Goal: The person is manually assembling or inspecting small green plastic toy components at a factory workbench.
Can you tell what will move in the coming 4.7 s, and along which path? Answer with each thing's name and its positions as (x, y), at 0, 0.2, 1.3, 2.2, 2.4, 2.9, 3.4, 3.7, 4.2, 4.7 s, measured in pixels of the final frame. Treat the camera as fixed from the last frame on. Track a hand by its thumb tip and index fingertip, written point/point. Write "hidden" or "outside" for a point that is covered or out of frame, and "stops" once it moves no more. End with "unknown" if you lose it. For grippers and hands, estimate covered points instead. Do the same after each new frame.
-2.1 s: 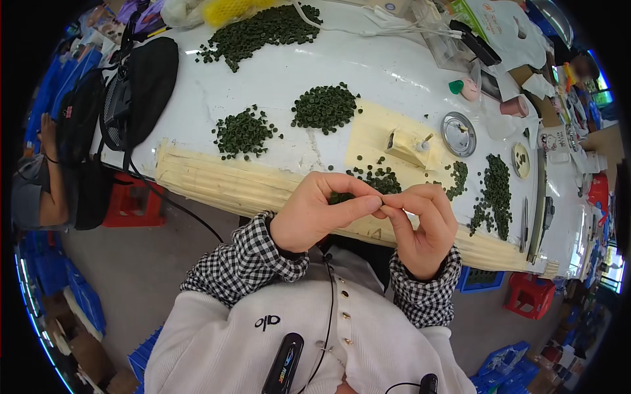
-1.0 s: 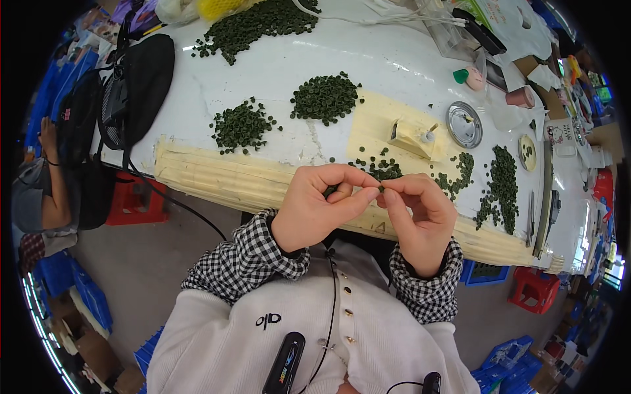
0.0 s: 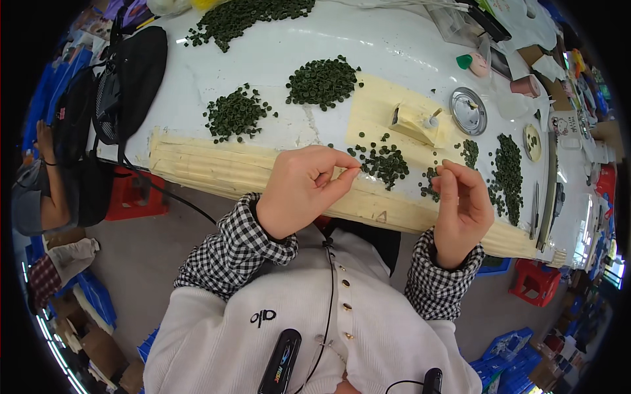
handful of small green plastic pieces: hidden hidden (320, 167) (328, 169) (340, 173) (330, 170) (334, 167) (336, 170) stops
small green plastic piece: hidden hidden hidden (419, 178) (392, 178) (378, 164) (384, 168) (382, 165) (381, 172) (378, 174)
left hand: (350, 176)/(353, 167) (350, 160)/(349, 153) (326, 138)/(350, 134) (354, 165)/(369, 157) (369, 166)/(383, 161) (363, 166)/(374, 157) (361, 163)/(377, 158) (366, 167)/(376, 156) (365, 172)/(374, 168) (365, 173)/(373, 174)
right hand: (438, 176)/(441, 168) (457, 182)/(461, 178) (443, 184)/(448, 178) (427, 185)/(432, 179) (403, 185)/(408, 178) (388, 178)/(392, 167) (393, 172)/(399, 167) (392, 172)/(396, 165) (390, 175)/(396, 170) (388, 181)/(392, 173)

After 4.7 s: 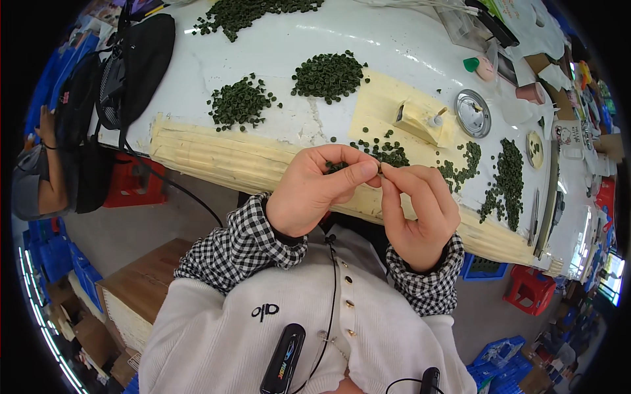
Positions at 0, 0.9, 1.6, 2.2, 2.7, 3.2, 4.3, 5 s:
handful of small green plastic pieces: (335, 167) (341, 176) (338, 173) (337, 176) (335, 178) (309, 151) (320, 159) (324, 161)
small green plastic piece: (380, 169) (385, 183) (383, 176) (383, 179) (378, 183) hidden hidden hidden
left hand: (366, 167)/(375, 169) (376, 182)/(386, 182) (375, 180)/(379, 180) (372, 184)/(376, 181) (367, 190)/(369, 185) (348, 152)/(345, 156) (326, 138)/(350, 129) (325, 147)/(344, 142)
right hand: (390, 177)/(394, 168) (390, 190)/(392, 174) (389, 185)/(392, 173) (390, 185)/(387, 171) (384, 189)/(382, 176) (454, 190)/(458, 185) (461, 192)/(466, 189) (462, 186)/(467, 184)

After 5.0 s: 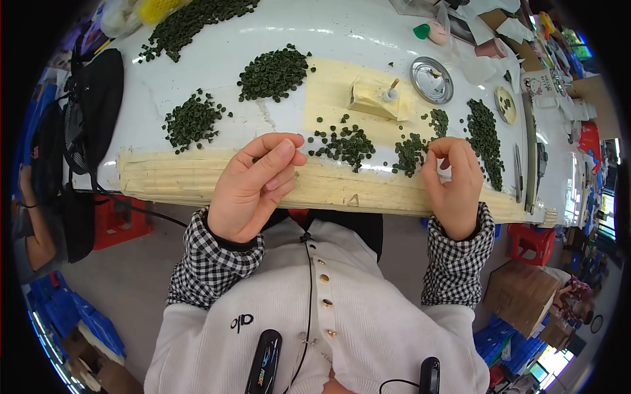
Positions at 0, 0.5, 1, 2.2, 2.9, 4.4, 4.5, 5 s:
handful of small green plastic pieces: (282, 160) (285, 161) (296, 172) (298, 172) (289, 172) (258, 143) (272, 153) (269, 158)
small green plastic piece: hidden (367, 157) (350, 162) (343, 173) (337, 164) hidden hidden hidden
left hand: (279, 146)/(299, 138) (309, 153)/(327, 142) (323, 162)/(341, 160) (324, 164)/(337, 171) (326, 166)/(332, 166) (280, 135)/(298, 132) (269, 129)/(293, 116) (261, 128)/(286, 125)
right hand: (434, 156)/(438, 153) (381, 164)/(377, 151) (355, 169)/(358, 153) (344, 178)/(350, 164) (345, 172)/(342, 157) (416, 133)/(418, 128) (412, 136)/(415, 131) (418, 137)/(418, 132)

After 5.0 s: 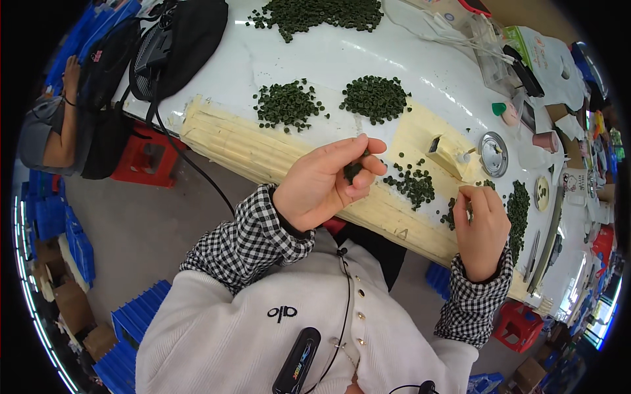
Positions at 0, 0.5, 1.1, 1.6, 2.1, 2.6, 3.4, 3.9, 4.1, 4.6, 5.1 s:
handful of small green plastic pieces: (353, 169) (361, 180) (366, 178) (370, 176) (367, 174) (368, 179) (373, 187) (362, 186) (361, 189) (360, 190) (352, 165)
small green plastic piece: hidden hidden (430, 190) (421, 187) (417, 183) (407, 183) (409, 197) (406, 192) (405, 192) (402, 193) hidden
left hand: (357, 141)/(379, 148) (373, 151)/(391, 162) (387, 172)/(404, 164) (393, 180)/(406, 171) (391, 177)/(404, 169) (393, 181)/(405, 178) (397, 189)/(406, 195) (395, 193)/(400, 190) (393, 195)/(398, 192) (392, 196)/(394, 193) (387, 168)/(387, 169)
right hand: (469, 198)/(471, 194) (444, 200)/(444, 190) (434, 198)/(435, 183) (428, 191)/(428, 179) (422, 188)/(420, 177) (410, 192)/(417, 182) (412, 201)/(418, 190) (411, 199)/(414, 188) (412, 199)/(414, 188) (407, 199)/(409, 190) (467, 212)/(471, 209)

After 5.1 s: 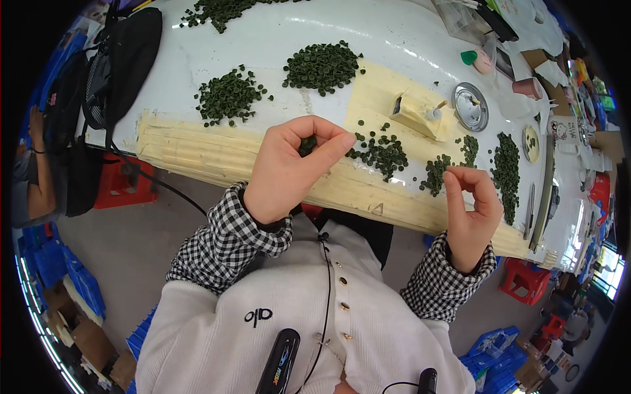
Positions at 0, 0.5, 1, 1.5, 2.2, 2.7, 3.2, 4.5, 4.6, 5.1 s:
handful of small green plastic pieces: (307, 146) (317, 157) (306, 156) (311, 165) hidden hidden (338, 170) (351, 183) (347, 181) (332, 175)
small green plastic piece: hidden hidden hidden hidden hidden (389, 176) (382, 171) (382, 198) (383, 193) (377, 182)
left hand: (346, 142)/(347, 142) (329, 128)/(352, 122) (307, 127)/(339, 136) (315, 134)/(344, 144) (346, 149)/(371, 153) (351, 155)/(374, 158) (360, 176)/(373, 167) (374, 192)/(385, 188) (371, 189)/(382, 188) (363, 184)/(370, 182)
right hand: (450, 176)/(453, 172) (425, 195)/(427, 187) (431, 182)/(434, 169) (430, 182)/(427, 170) (431, 174)/(431, 164) (394, 183)/(399, 169) (389, 185)/(394, 172) (378, 205)/(389, 192) (382, 200)/(393, 187) (384, 191)/(388, 180)

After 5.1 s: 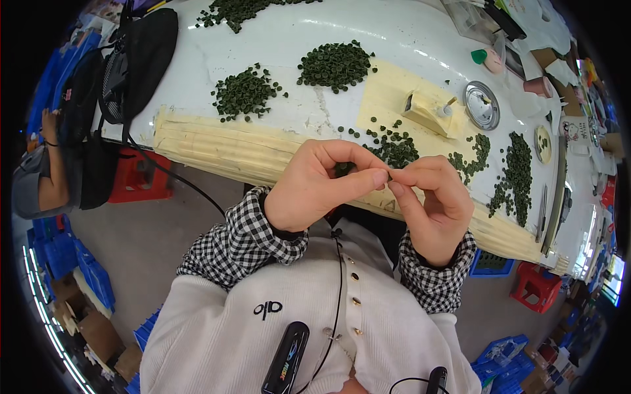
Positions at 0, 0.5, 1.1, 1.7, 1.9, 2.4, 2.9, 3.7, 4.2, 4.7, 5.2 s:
handful of small green plastic pieces: (344, 169) (339, 172) (335, 175) (329, 177) (328, 170) hidden hidden (333, 125) (331, 155) hidden hidden
left hand: (375, 178)/(381, 177) (375, 181)/(382, 177) (369, 182)/(372, 177) (365, 188)/(368, 180) (366, 184)/(370, 174) (345, 151)/(349, 140) (352, 154)/(353, 145) (330, 105)/(353, 102) (336, 128)/(361, 129) (323, 150)/(332, 153) (342, 146)/(355, 144)
right hand: (395, 186)/(399, 175) (397, 181)/(400, 169) (391, 180)/(391, 165) (384, 185)/(386, 172) (387, 179)/(386, 168) outside outside (451, 165)/(458, 165) (461, 163)/(468, 165) (457, 162)/(458, 156) (463, 158)/(466, 150)

